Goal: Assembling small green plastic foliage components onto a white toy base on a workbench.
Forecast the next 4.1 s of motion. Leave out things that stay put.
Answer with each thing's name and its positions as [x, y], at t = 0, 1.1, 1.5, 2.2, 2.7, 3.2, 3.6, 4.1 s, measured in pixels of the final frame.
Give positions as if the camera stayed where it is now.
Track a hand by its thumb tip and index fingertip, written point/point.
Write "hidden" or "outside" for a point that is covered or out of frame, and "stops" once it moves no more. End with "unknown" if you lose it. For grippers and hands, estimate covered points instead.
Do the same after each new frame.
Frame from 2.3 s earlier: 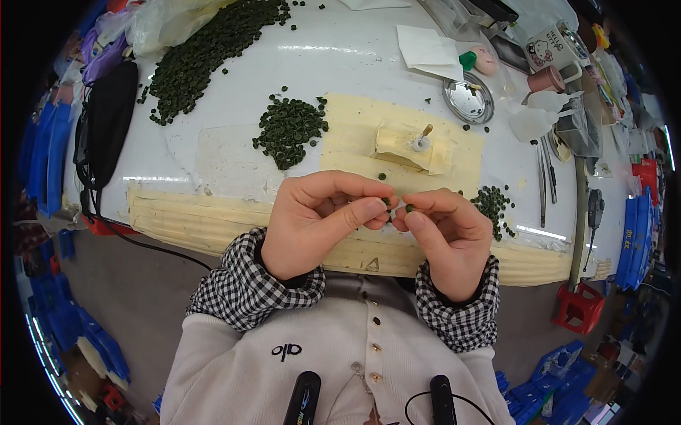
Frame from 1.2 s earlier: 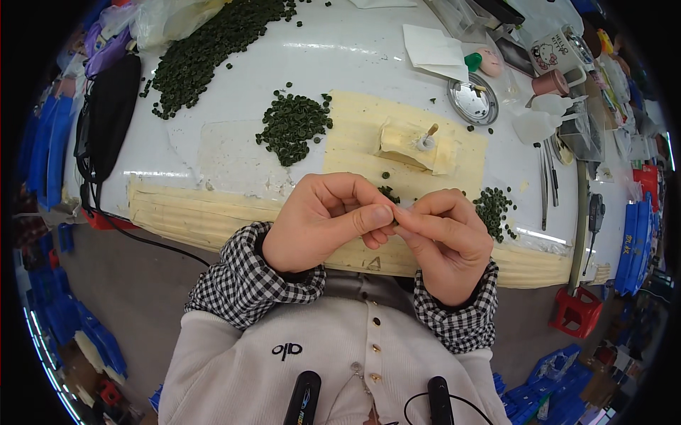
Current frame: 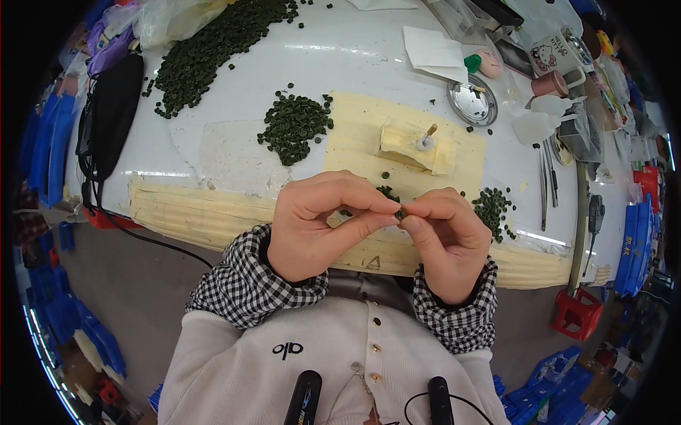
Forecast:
needle applicator with wooden handle: [430, 133] [430, 133] [430, 133] [430, 133] [430, 133] [430, 133] [428, 134] [430, 196]
small green plastic piece: [398, 215] [392, 205] stops
small green plastic cap: [402, 215] [395, 205] stops
left hand: [381, 222]/[388, 208] [373, 213]/[387, 196] [377, 210]/[384, 193] stops
right hand: [402, 224]/[405, 208] [399, 226]/[398, 199] [400, 224]/[398, 196] [399, 226]/[396, 198] [402, 224]/[398, 197] [433, 198]/[441, 172] [443, 132]/[444, 121] [442, 188]/[448, 174]

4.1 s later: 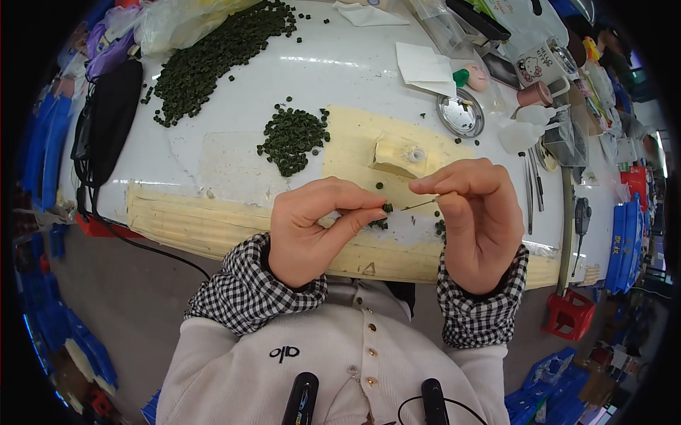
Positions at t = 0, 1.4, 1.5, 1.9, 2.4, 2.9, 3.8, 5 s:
needle applicator with wooden handle: [424, 203] [425, 147] stops
left hand: [370, 215]/[378, 202] [368, 210]/[374, 194] [365, 210]/[372, 192] [367, 209]/[374, 191] [368, 212]/[377, 197] [347, 213]/[357, 200] [292, 201]/[302, 186] [334, 230]/[340, 220]
right hand: [434, 196]/[439, 183] [441, 168]/[447, 148] [425, 206]/[421, 180] [398, 229]/[391, 196] [395, 233]/[387, 201] [463, 208]/[465, 195] [453, 210]/[460, 209] [414, 246]/[412, 225]

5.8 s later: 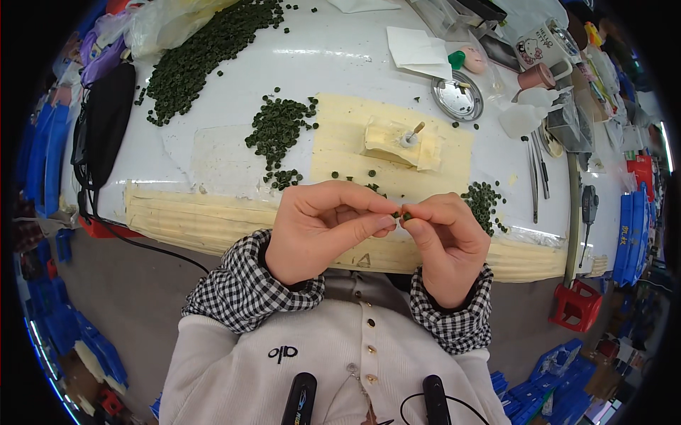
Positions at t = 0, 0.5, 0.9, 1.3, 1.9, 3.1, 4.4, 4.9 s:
needle applicator with wooden handle: [416, 131] [416, 131] [416, 131] [416, 131] [416, 131] [416, 131] [412, 172] [400, 182]
small green plastic piece: [396, 215] [398, 220] [391, 205] [388, 209] [386, 207] [384, 202] [378, 193] [378, 194]
small green plastic cap: [406, 217] [404, 220] [397, 203] [393, 207] [391, 207] [388, 202] [382, 193] [382, 194]
left hand: [378, 224]/[388, 207] [377, 227]/[390, 213] [375, 217]/[385, 196] [373, 217]/[387, 201] [370, 218]/[380, 201] [370, 212]/[376, 196] [366, 206]/[372, 185] [366, 207]/[371, 188]
right hand: [403, 225]/[408, 208] [401, 227]/[407, 207] [400, 228]/[402, 199] [395, 234]/[393, 206] [393, 234]/[393, 204] [401, 228]/[397, 200] [425, 162]/[431, 153] [412, 164]/[406, 169]

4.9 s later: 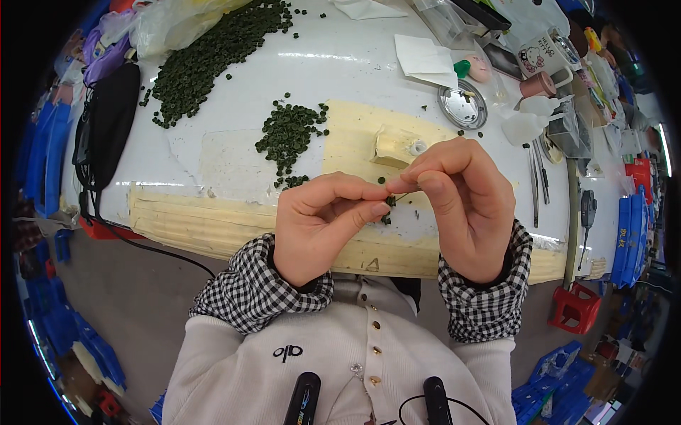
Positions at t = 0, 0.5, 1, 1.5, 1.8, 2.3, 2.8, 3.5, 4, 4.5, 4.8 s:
needle applicator with wooden handle: [413, 190] [423, 181] [427, 142] stops
small green plastic piece: hidden hidden hidden hidden hidden hidden hidden hidden [322, 173] [392, 207] [387, 204]
small green plastic cap: hidden hidden hidden hidden hidden hidden hidden [421, 212] [415, 225] [422, 226] [417, 221]
left hand: [377, 213]/[383, 195] [378, 213]/[383, 195] [374, 210]/[380, 189] [371, 207]/[376, 189] [374, 207]/[379, 191] [378, 212]/[383, 196] [321, 198]/[331, 184] [310, 189]/[305, 183] [312, 185]/[315, 172] [378, 213]/[394, 195] [376, 214]/[390, 192]
right hand: [425, 173]/[419, 177] [443, 168]/[433, 168] [436, 132]/[444, 128] [406, 226]/[399, 192] [398, 228]/[392, 194] [415, 222]/[411, 192] [443, 215]/[449, 208] [429, 217]/[434, 209] [414, 235]/[414, 215] [424, 238]/[419, 218] [421, 232]/[416, 212]

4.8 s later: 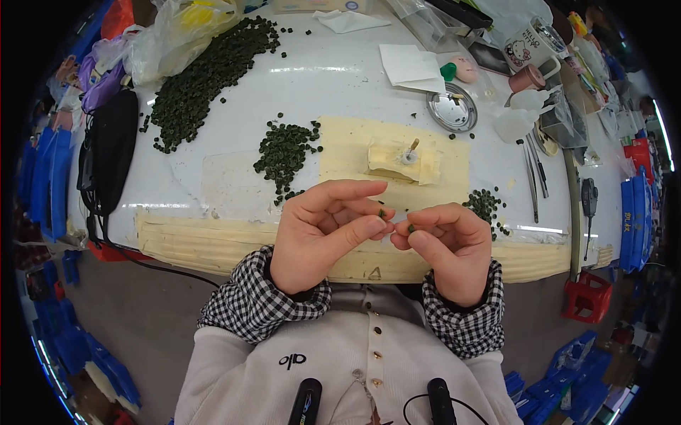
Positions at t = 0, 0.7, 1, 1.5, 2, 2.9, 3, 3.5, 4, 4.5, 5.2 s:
needle applicator with wooden handle: [413, 147] [413, 147] [413, 147] [413, 147] [413, 147] [413, 147] [413, 147] [413, 147] [413, 147] [413, 147] [414, 198]
small green plastic piece: [381, 214] [394, 230] [394, 232] [394, 235] [392, 240] [389, 217] [388, 219] [385, 217] [386, 217] [383, 212] [385, 210]
small green plastic cap: [412, 228] [404, 228] [399, 234] [398, 236] [397, 240] [392, 217] [391, 218] [388, 217] [389, 217] [386, 212] [388, 210]
left hand: [371, 224]/[383, 202] [380, 244]/[390, 224] [378, 242]/[387, 223] [378, 246]/[384, 228] [382, 247]/[382, 225] [370, 228]/[380, 212] [371, 228]/[381, 212] [374, 227]/[378, 207] [373, 229]/[380, 210] [371, 225]/[376, 210] [371, 223]/[376, 208]
right hand: [416, 238]/[409, 219] [403, 240]/[404, 222] [399, 244]/[399, 226] [399, 248]/[399, 231] [399, 250]/[395, 231] [397, 239]/[394, 217] [397, 240]/[392, 217] [399, 238]/[393, 215] [401, 239]/[392, 216] [441, 188]/[446, 160] [427, 188]/[441, 179]

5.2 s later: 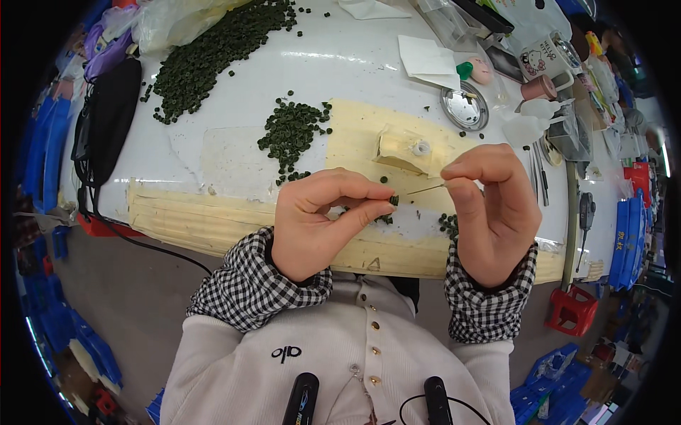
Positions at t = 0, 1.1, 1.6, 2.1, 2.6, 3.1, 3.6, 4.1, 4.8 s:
needle applicator with wooden handle: [430, 188] [446, 143] [431, 141] stops
small green plastic piece: [393, 200] [390, 198] [384, 185] [385, 189] [385, 193] hidden hidden hidden hidden
small green plastic cap: [396, 200] [393, 199] [388, 185] [388, 188] [388, 192] hidden hidden hidden hidden
left hand: [377, 212]/[384, 196] [377, 209]/[383, 191] [374, 197]/[377, 181] [373, 202]/[380, 184] [373, 203]/[381, 188] [353, 211]/[358, 199] [287, 187]/[283, 177] [301, 196]/[297, 189] [295, 168]/[320, 163]
right hand: [443, 180]/[457, 172] [456, 139]/[467, 137] [450, 176]/[452, 151] [402, 219]/[394, 186] [397, 222]/[390, 192] [459, 214]/[464, 203] [450, 220]/[458, 216] [435, 233]/[439, 224] [415, 235]/[417, 218]

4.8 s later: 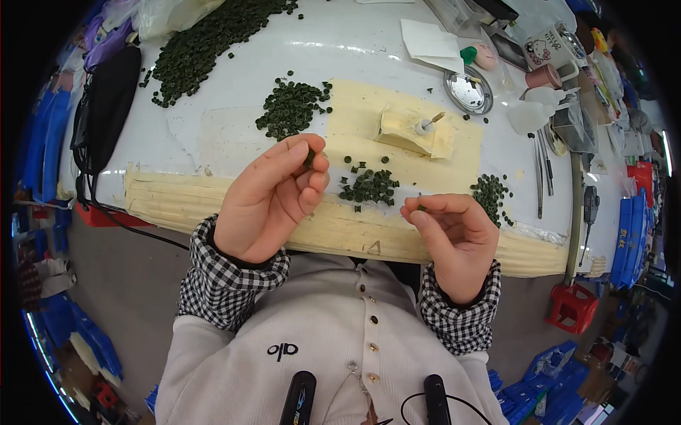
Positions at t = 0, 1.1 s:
small green plastic piece: [310, 157] [388, 186]
small green plastic cap: [420, 208] [402, 197]
left hand: [292, 145]/[319, 141] [372, 183]/[390, 177]
right hand: [417, 218]/[419, 201] [399, 208]/[405, 188]

